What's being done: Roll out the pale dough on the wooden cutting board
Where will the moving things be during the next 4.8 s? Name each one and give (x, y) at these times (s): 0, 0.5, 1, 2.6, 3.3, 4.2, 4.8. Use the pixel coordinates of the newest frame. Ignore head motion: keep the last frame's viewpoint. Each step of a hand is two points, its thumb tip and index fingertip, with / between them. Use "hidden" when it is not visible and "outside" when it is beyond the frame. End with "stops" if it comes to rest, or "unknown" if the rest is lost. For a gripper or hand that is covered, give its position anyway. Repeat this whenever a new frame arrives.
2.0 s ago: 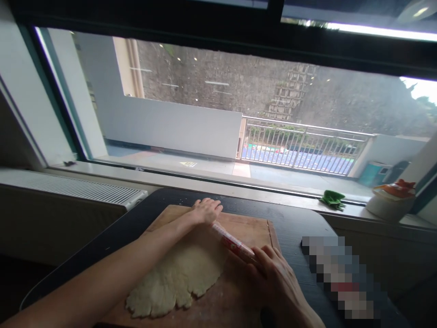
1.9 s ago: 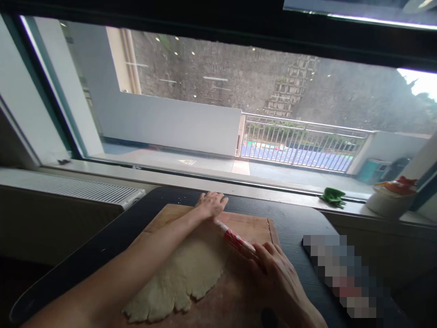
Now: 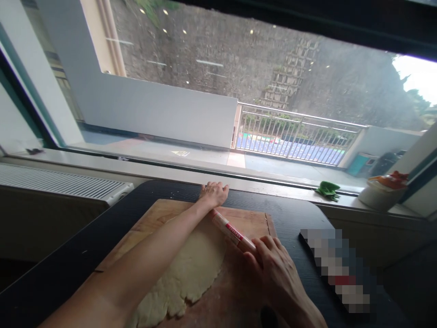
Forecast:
wooden rolling pin with red and white label: (234, 233) (232, 237) (228, 250) (230, 241) (232, 229) stops
left hand: (229, 186)/(223, 190) (223, 194)/(220, 196) unknown
right hand: (250, 254)/(252, 249) (253, 265)/(251, 247) (242, 287)/(243, 266) (252, 257)/(255, 247) (254, 245)/(257, 236) (252, 237)/(256, 229) (250, 250)/(254, 232)

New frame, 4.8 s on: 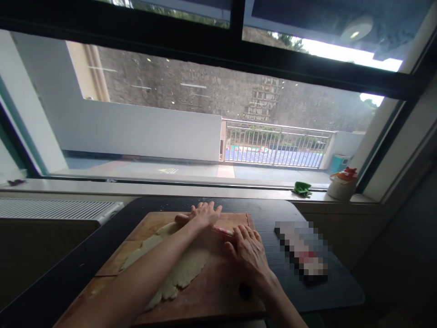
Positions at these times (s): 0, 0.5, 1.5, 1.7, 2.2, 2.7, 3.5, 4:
wooden rolling pin with red and white label: (217, 230) (218, 232) (213, 242) (207, 248) (222, 246) (207, 254) (204, 255) (222, 247)
left hand: (222, 206)/(215, 207) (222, 210)/(217, 209) (218, 216)/(214, 211) (214, 221)/(210, 218) (240, 210)/(234, 209) (217, 221)/(216, 218) (212, 223)/(210, 218) (236, 208)/(228, 211)
right hand: (230, 242)/(234, 229) (230, 249)/(234, 231) (220, 281)/(221, 248) (216, 290)/(214, 256) (236, 281)/(231, 254) (221, 300)/(213, 264) (222, 303)/(211, 268) (237, 276)/(235, 255)

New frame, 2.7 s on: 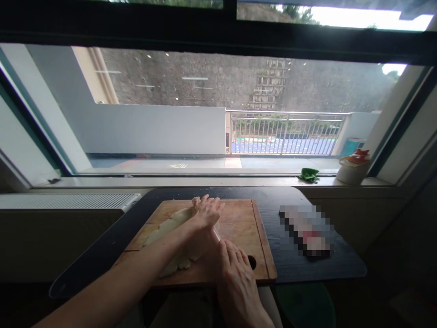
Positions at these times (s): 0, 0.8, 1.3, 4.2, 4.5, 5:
wooden rolling pin with red and white label: (214, 233) (211, 234) (227, 228) (223, 218) (220, 218) (214, 224)
left hand: (222, 206)/(221, 203) (217, 207)/(215, 203) (239, 194)/(233, 197) (222, 186)/(217, 192) (220, 189)/(215, 194) (213, 196)/(208, 199)
right hand: (227, 269)/(219, 240) (227, 271)/(217, 243) (241, 251)/(238, 234) (241, 236)/(238, 223) (241, 240)/(236, 224) (235, 247)/(230, 231)

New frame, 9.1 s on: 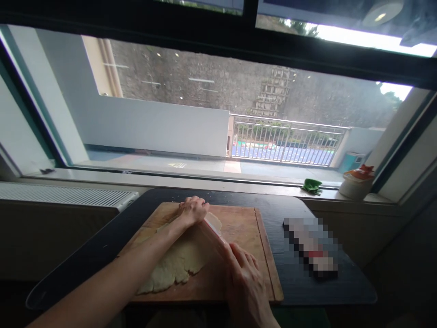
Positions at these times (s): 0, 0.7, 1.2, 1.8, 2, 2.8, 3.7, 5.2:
wooden rolling pin with red and white label: (212, 233) (225, 226) (211, 234) (224, 226) (215, 231) (228, 225) (203, 224) (209, 222)
left hand: (208, 203)/(206, 206) (227, 198)/(221, 199) unknown
right hand: (234, 268)/(223, 241) (242, 251)/(238, 234) (234, 273)/(220, 251) (243, 253)/(235, 233) (236, 264)/(227, 241) (247, 248)/(242, 232) (220, 228)/(220, 229) (222, 242)/(224, 222)

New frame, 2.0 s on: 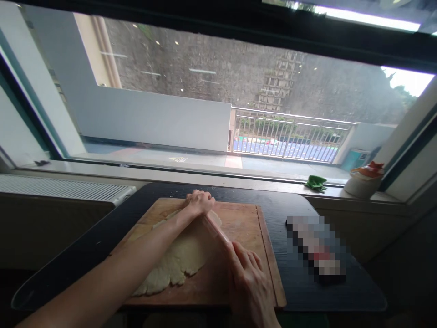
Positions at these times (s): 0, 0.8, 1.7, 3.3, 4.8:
wooden rolling pin with red and white label: (214, 230) (228, 223) (202, 221) (208, 220) (218, 217)
left hand: (213, 198)/(211, 201) (232, 193)/(228, 193) (193, 206)/(193, 205) (209, 197)/(203, 203) (218, 189)/(214, 192)
right hand: (237, 266)/(227, 241) (248, 249)/(243, 232) (220, 227)/(220, 228) (222, 241)/(224, 221) (230, 227)/(231, 221)

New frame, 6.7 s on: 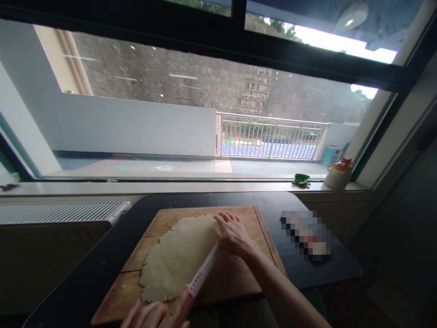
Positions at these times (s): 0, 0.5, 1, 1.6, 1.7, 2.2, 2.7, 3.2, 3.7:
wooden rolling pin with red and white label: (201, 275) (176, 270) (154, 258) (162, 240) (159, 243) (153, 262) (151, 263) (148, 259) (148, 251)
right hand: (214, 229)/(213, 217) (199, 219)/(196, 209) (158, 214)/(153, 212) (180, 217)/(176, 219) (180, 216)/(177, 220) (162, 228)/(153, 225) (167, 228)/(168, 220) (155, 219)/(155, 215) (155, 213)/(155, 211)

